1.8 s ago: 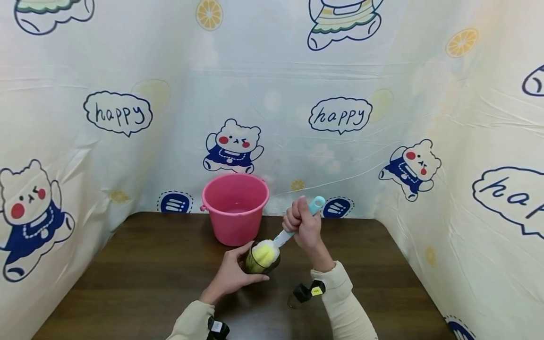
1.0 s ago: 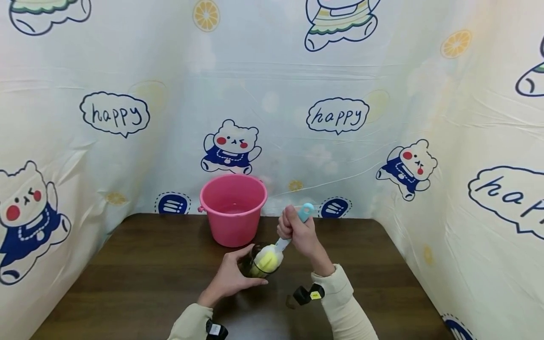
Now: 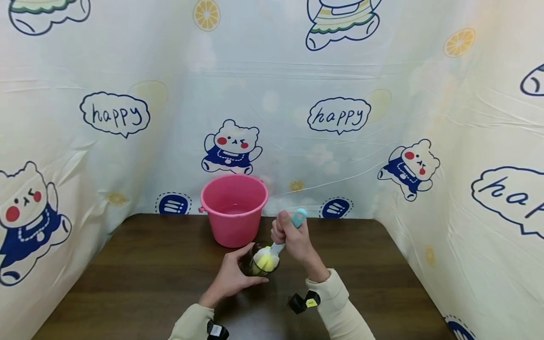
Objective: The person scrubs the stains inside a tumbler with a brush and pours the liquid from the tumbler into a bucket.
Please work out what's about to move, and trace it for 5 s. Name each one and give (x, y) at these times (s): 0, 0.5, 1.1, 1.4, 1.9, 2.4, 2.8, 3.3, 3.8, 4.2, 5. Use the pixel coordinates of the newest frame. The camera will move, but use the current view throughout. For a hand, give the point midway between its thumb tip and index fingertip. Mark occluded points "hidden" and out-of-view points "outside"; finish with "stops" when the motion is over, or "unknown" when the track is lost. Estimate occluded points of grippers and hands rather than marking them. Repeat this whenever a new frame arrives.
sponge brush with blue handle: (280, 243) (283, 240) (285, 241) (288, 237) stops
right hand: (278, 222) (284, 218) (288, 220) (296, 217) (296, 217) (299, 218) (298, 216) (296, 219) stops

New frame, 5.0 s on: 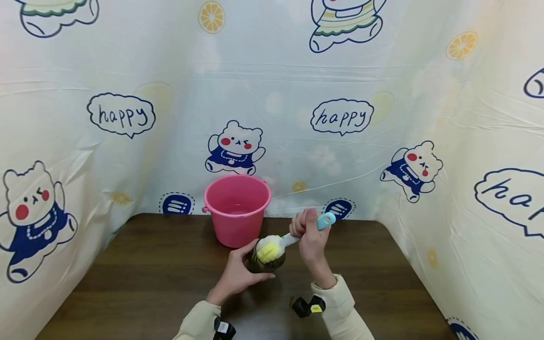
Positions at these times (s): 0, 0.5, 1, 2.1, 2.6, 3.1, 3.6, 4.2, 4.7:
right hand: (302, 220) (299, 218) (300, 216) (298, 218) (297, 215) (292, 215) (293, 212) (285, 217) (295, 212)

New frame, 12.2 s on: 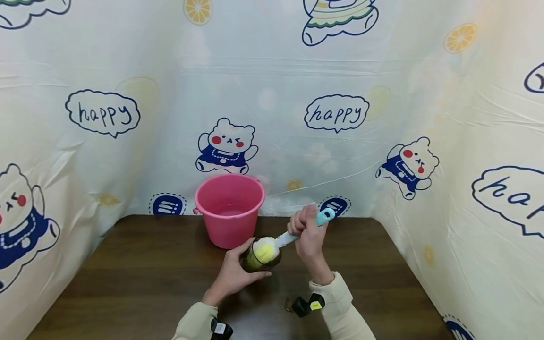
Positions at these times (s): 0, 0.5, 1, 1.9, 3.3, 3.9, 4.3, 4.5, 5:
right hand: (301, 217) (297, 222) (314, 218) (315, 219) (303, 224) (309, 222) (309, 222) (315, 220) (314, 221)

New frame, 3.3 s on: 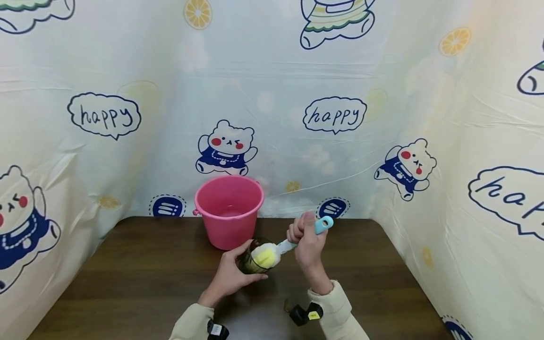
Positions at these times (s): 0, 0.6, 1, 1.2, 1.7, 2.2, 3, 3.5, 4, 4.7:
dark translucent tumbler: (257, 258) (258, 259) (258, 257) (258, 257) (255, 256) (251, 256) (244, 256) stops
sponge brush with blue handle: (292, 243) (295, 242) (296, 242) (297, 239) (297, 240) (295, 242) (308, 229) (297, 242) (291, 256) (290, 259)
left hand: (254, 257) (257, 260) (256, 257) (255, 256) (252, 254) (248, 254) (238, 254) stops
right hand: (301, 223) (307, 222) (308, 222) (313, 220) (312, 221) (299, 229) (307, 228) (284, 252) (288, 270) (280, 250)

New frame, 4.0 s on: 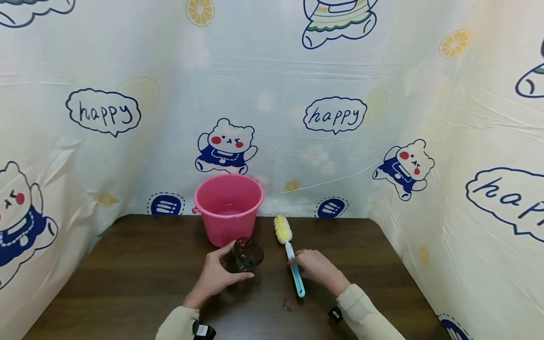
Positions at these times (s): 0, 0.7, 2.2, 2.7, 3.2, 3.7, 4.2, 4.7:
dark translucent tumbler: (243, 256) (241, 255) (186, 195) (187, 187) (198, 185) (204, 184) stops
left hand: (239, 255) (236, 254) (182, 196) (183, 186) (194, 185) stops
right hand: (287, 269) (280, 249) (239, 219) stops

